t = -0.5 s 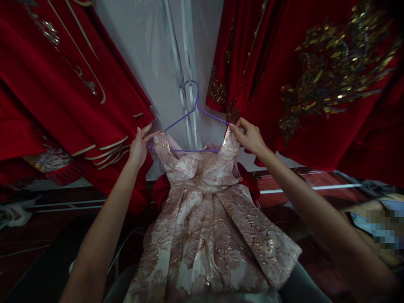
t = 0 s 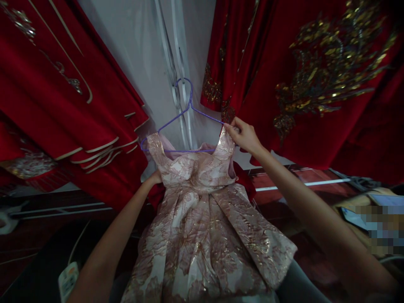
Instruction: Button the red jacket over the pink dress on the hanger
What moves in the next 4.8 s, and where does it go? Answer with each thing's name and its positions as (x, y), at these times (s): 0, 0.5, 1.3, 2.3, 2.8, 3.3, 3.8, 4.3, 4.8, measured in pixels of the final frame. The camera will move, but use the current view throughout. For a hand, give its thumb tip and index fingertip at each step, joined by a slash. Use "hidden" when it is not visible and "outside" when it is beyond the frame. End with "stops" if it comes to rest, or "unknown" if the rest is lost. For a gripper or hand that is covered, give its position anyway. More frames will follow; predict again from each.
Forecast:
red jacket with flower buttons: (203, 189) (155, 194) (172, 160) (185, 147) (196, 145) (198, 144) stops
right hand: (226, 126)/(232, 132) (226, 126)/(232, 132) (227, 125)/(232, 130) (202, 127)/(212, 126) (241, 126)/(237, 121) (257, 129)/(262, 122) (234, 129)/(242, 116) (236, 97)/(233, 112) (229, 118)/(231, 124)

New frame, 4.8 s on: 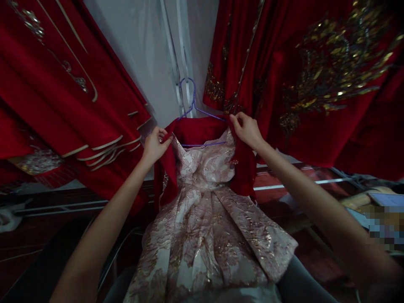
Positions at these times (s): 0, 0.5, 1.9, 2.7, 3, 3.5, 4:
red jacket with flower buttons: (203, 140) (203, 154) stops
left hand: (170, 138)/(166, 134) (198, 152)/(197, 146) (198, 154)/(198, 152) (200, 153)/(201, 152) (201, 154)/(201, 152) (202, 153)/(202, 153) (205, 153)/(206, 153)
right hand: (233, 116)/(234, 122) (197, 139)/(199, 143) (202, 151)/(200, 149) (203, 150)/(203, 147) (203, 150)/(204, 140) (204, 150)/(203, 143) (205, 150)/(202, 144)

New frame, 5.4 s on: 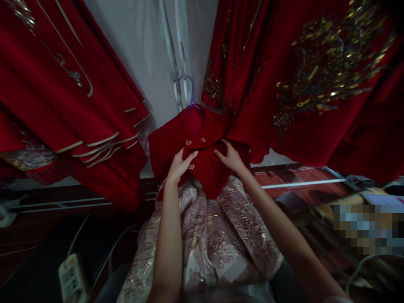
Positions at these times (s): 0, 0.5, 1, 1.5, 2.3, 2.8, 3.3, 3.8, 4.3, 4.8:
left hand: (196, 151)/(196, 146) (185, 163)/(189, 160) (192, 170)/(194, 169) (178, 165)/(175, 160) (181, 164)/(179, 158) (179, 161)/(177, 158) (176, 161)/(177, 158) (172, 178)/(171, 175) (178, 180)/(176, 177) (177, 186)/(179, 181)
right hand: (216, 151)/(221, 140) (191, 166)/(191, 163) (193, 174)/(198, 166) (193, 170)/(195, 160) (186, 160)/(182, 156) (183, 159)/(180, 155) (183, 158)/(181, 155) (205, 177)/(202, 173) (194, 181)/(195, 177) (191, 183)/(193, 181)

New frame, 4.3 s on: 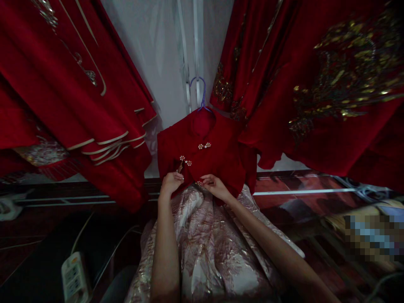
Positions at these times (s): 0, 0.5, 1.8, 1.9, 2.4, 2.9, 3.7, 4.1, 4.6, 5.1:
left hand: (184, 181)/(183, 179) (185, 188)/(186, 183) (188, 182)/(185, 179) (185, 183)/(183, 177) (189, 182)/(186, 179) (189, 180)/(188, 180) (188, 180)/(186, 179) (197, 195)/(197, 191) (183, 163)/(186, 161) (182, 163)/(185, 163)
right hand: (201, 184)/(201, 180) (198, 186)/(201, 184) (193, 182)/(191, 178) (196, 186)/(193, 179) (196, 189)/(197, 176) (195, 191)/(193, 179) (195, 191)/(193, 180) (195, 195)/(199, 183) (199, 189)/(202, 185) (196, 191)/(199, 187)

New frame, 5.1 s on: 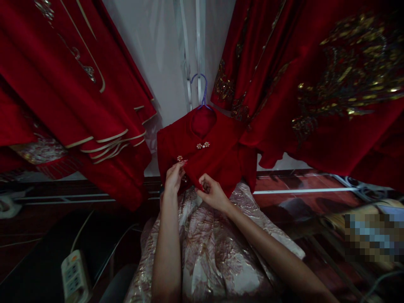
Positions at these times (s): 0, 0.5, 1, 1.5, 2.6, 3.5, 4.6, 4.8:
pink brocade dress: (208, 237) (208, 237) (208, 237) (208, 237) (208, 237) (211, 222) (208, 225) (211, 226)
red jacket with flower buttons: (206, 153) (208, 154) (211, 155) (210, 156) (214, 155) (222, 144) (258, 181) (258, 181)
left hand: (183, 162)/(185, 162) (200, 151)/(201, 145) (208, 149)/(208, 149) (201, 146)/(202, 144) (176, 144)/(164, 125) (179, 165)/(181, 163) (175, 160)/(173, 160) (196, 152)/(196, 151)
right hand: (197, 190)/(200, 186) (200, 185)/(210, 187) (205, 201)/(209, 191) (204, 143)/(205, 140) (196, 142)/(214, 133) (242, 123)/(248, 136) (249, 152)/(248, 154) (242, 152)/(238, 155)

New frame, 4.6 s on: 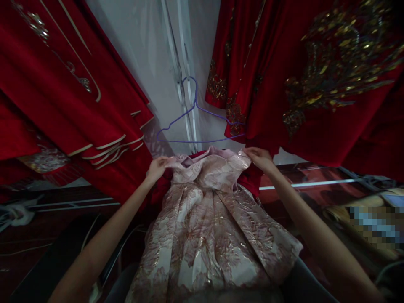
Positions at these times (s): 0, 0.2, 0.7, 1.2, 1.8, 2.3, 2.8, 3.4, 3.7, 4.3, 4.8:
red jacket with flower buttons: (250, 175) (250, 175) (250, 175) (250, 175) (250, 175) (250, 175) (250, 175) (250, 175) (250, 175) (191, 183) (160, 188)
left hand: (173, 161)/(171, 161) (191, 152)/(191, 151) (200, 155)/(200, 155) (199, 154)/(199, 153) (197, 154)/(198, 153) (206, 153)/(206, 152) (150, 144)/(150, 144) (149, 147)/(149, 147) (164, 130)/(164, 130) unknown
right hand: (243, 149)/(243, 151) (234, 150)/(232, 152) (253, 128)/(250, 127) (261, 130)/(257, 128) (263, 131)/(260, 130) (245, 116)/(242, 116) (233, 117)/(235, 120) (233, 118)/(235, 119) (231, 121)/(234, 123) stops

